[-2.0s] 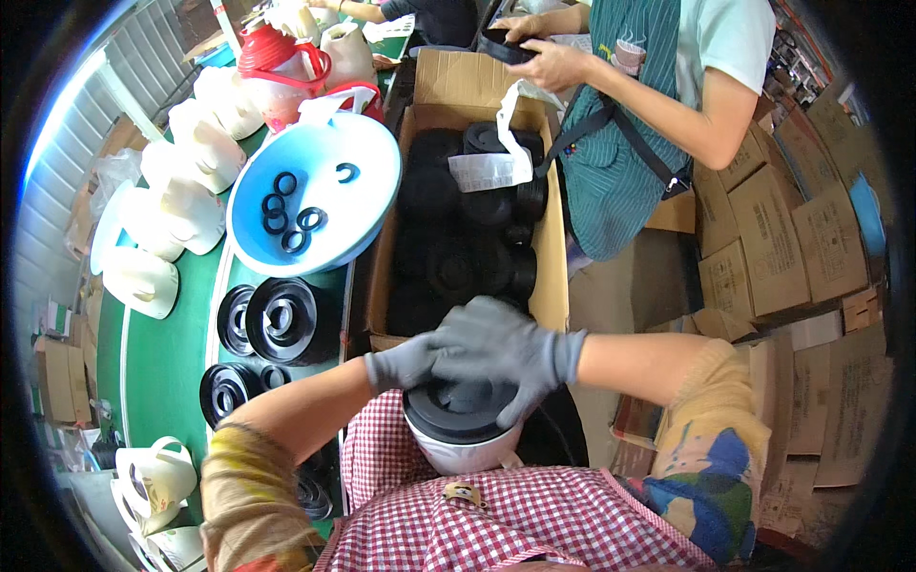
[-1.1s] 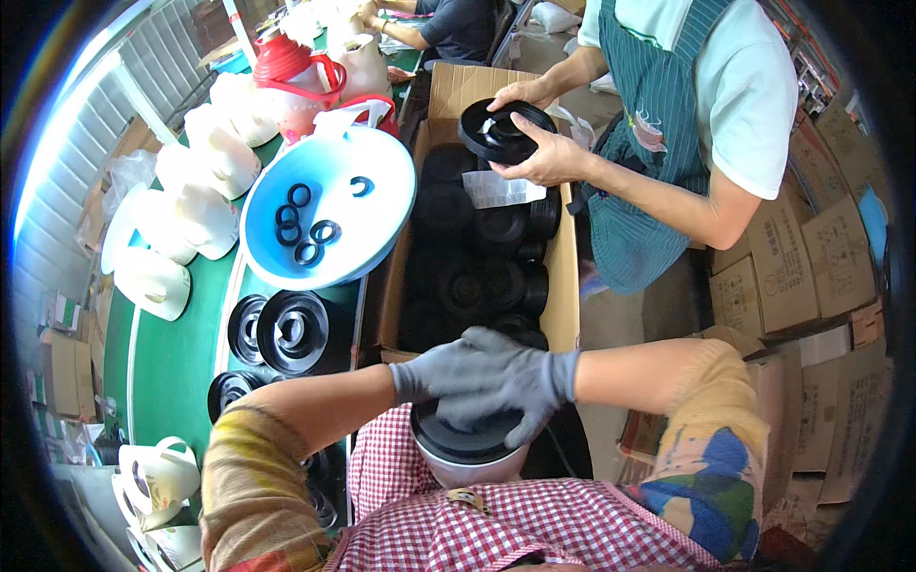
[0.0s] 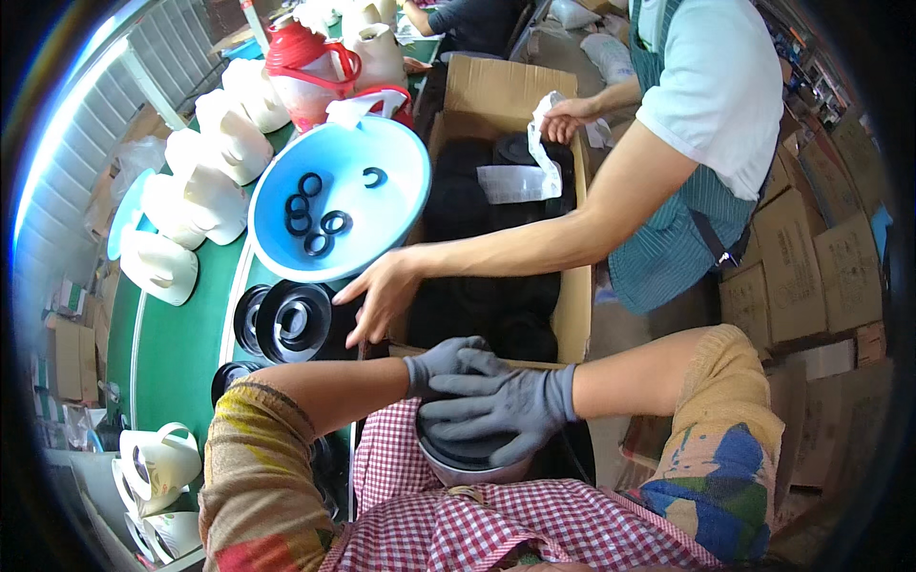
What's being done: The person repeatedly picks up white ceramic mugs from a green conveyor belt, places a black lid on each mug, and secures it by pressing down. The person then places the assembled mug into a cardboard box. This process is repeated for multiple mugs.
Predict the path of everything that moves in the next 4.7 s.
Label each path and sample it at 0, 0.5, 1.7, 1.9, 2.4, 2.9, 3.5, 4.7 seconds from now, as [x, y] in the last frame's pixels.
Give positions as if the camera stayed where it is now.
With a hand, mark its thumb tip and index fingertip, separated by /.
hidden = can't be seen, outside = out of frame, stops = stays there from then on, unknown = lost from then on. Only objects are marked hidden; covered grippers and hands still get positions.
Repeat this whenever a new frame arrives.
white jug with printed logo: [474, 462] [473, 463] [479, 444] [482, 440] [312, 415] [149, 307] stops
round black lid: [469, 422] [471, 424] [484, 394] [521, 402] [474, 443] hidden hidden hidden
white jug with printed logo: [159, 463] [159, 463] [159, 463] [159, 463] [159, 463] [159, 463] [139, 457] [479, 460]
left hand: [493, 370]/[497, 364] [486, 368]/[504, 352] [423, 306]/[424, 302] [378, 383]/[388, 379] [257, 489]/[282, 443] [159, 326]/[151, 326] [166, 426]/[143, 419] [435, 414]/[450, 411]
right hand: [489, 467]/[435, 435] [503, 458]/[445, 424] [489, 365]/[481, 352] [540, 383]/[516, 355] [428, 358]/[404, 299] [468, 362]/[460, 344] [494, 377]/[485, 359] [524, 445]/[521, 424]

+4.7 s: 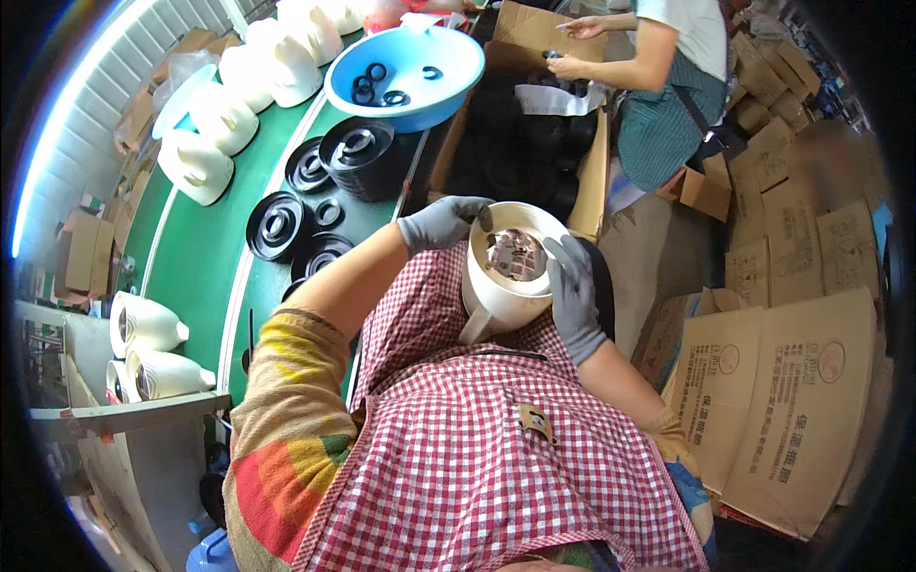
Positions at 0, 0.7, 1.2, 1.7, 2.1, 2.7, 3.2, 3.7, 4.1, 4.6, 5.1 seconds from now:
white jug with printed logo: [511, 272] [509, 251] [522, 243] [522, 243] [521, 249] [520, 270] [524, 286] [523, 288] [519, 291] [515, 296] [512, 283]
round black lid: [356, 144] [356, 145] [459, 134] [542, 167] [538, 189] [540, 207] [548, 224] [548, 227] [540, 237] [529, 235] [526, 231]
left hand: [471, 237]/[487, 230] [372, 177]/[367, 159] [412, 172]/[425, 155] [478, 136]/[514, 152] [503, 162]/[520, 169] [504, 193]/[521, 194] [520, 223]/[533, 215] [520, 243]/[536, 233] [514, 247]/[530, 238] [506, 250]/[522, 237] [519, 204]/[532, 188]
right hand: [553, 262]/[552, 240] [555, 225]/[546, 204] [537, 149]/[521, 129] [582, 194]/[582, 165] [586, 198]/[559, 194] [580, 216]/[560, 220] [572, 225]/[546, 216] [565, 191]/[550, 145] [497, 239]/[491, 173] [484, 234]/[482, 172] [550, 263]/[512, 201]

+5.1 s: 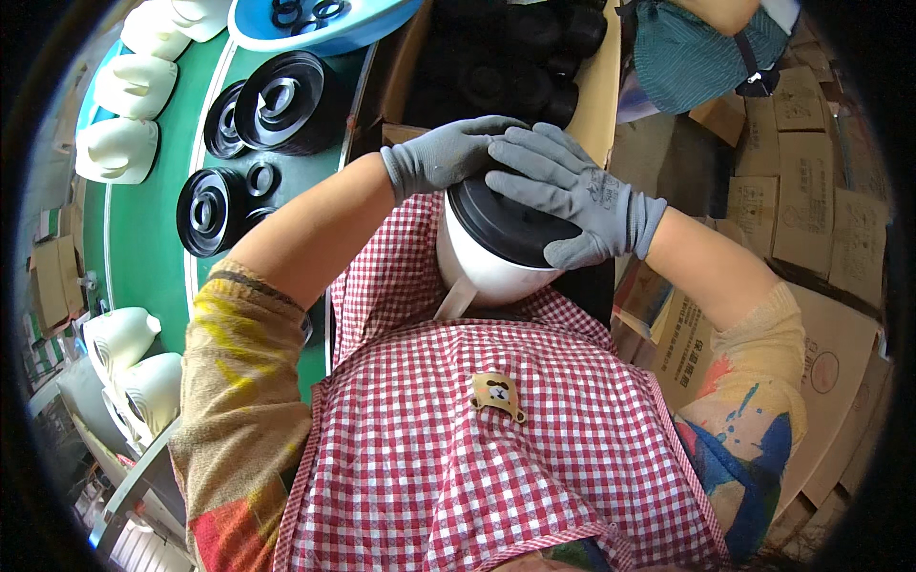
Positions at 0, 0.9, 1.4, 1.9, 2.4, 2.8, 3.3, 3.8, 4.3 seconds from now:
white jug with printed logo: [494, 267] [511, 261] hidden hidden hidden [489, 269] [509, 237] [494, 218] [138, 106]
round black lid: [515, 212] [523, 208] [518, 187] [525, 184] [532, 189] [508, 197] [532, 177] [654, 314] hidden
left hand: [505, 156]/[525, 128] [541, 150]/[533, 152] [564, 154]/[546, 149] [567, 162]/[549, 152] [578, 167]/[560, 159] [547, 149]/[537, 155] [496, 88]/[488, 89] [312, 248]/[375, 255] [137, 133]/[136, 129]
right hand: [546, 267]/[494, 171] [473, 311]/[420, 240] [457, 297]/[403, 236] [455, 286]/[405, 228] [453, 284]/[402, 228] [523, 259]/[456, 214] [541, 127]/[535, 99] [666, 206]/[636, 92] [475, 191]/[463, 161]

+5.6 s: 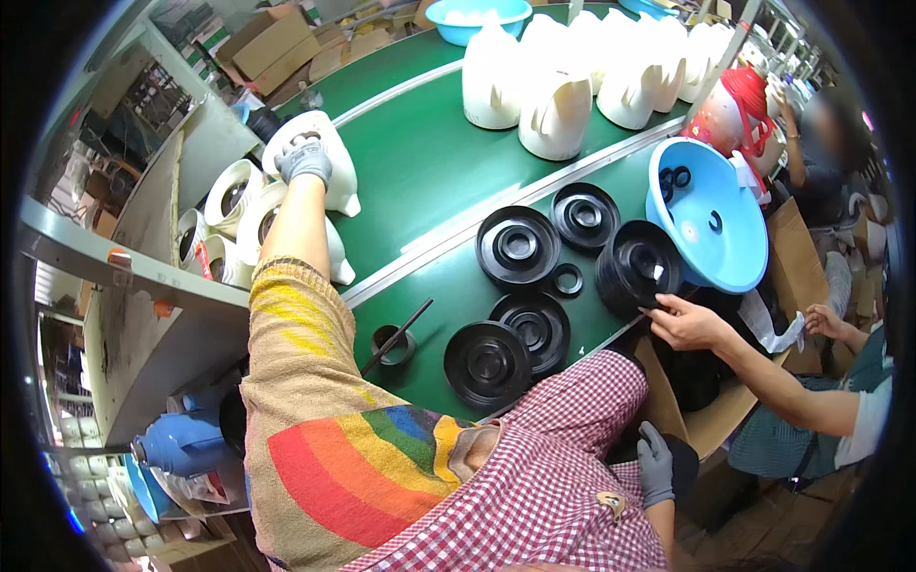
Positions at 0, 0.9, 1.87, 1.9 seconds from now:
white jug with printed logo: [315, 160] [697, 463] [652, 464] [655, 461]
left hand: [322, 151]/[311, 139] [670, 439]/[694, 431] [672, 415]/[684, 397] [676, 410]/[687, 393]
right hand: [639, 445]/[644, 425] [733, 484]/[747, 433] [702, 452]/[718, 425] [702, 452]/[717, 423]

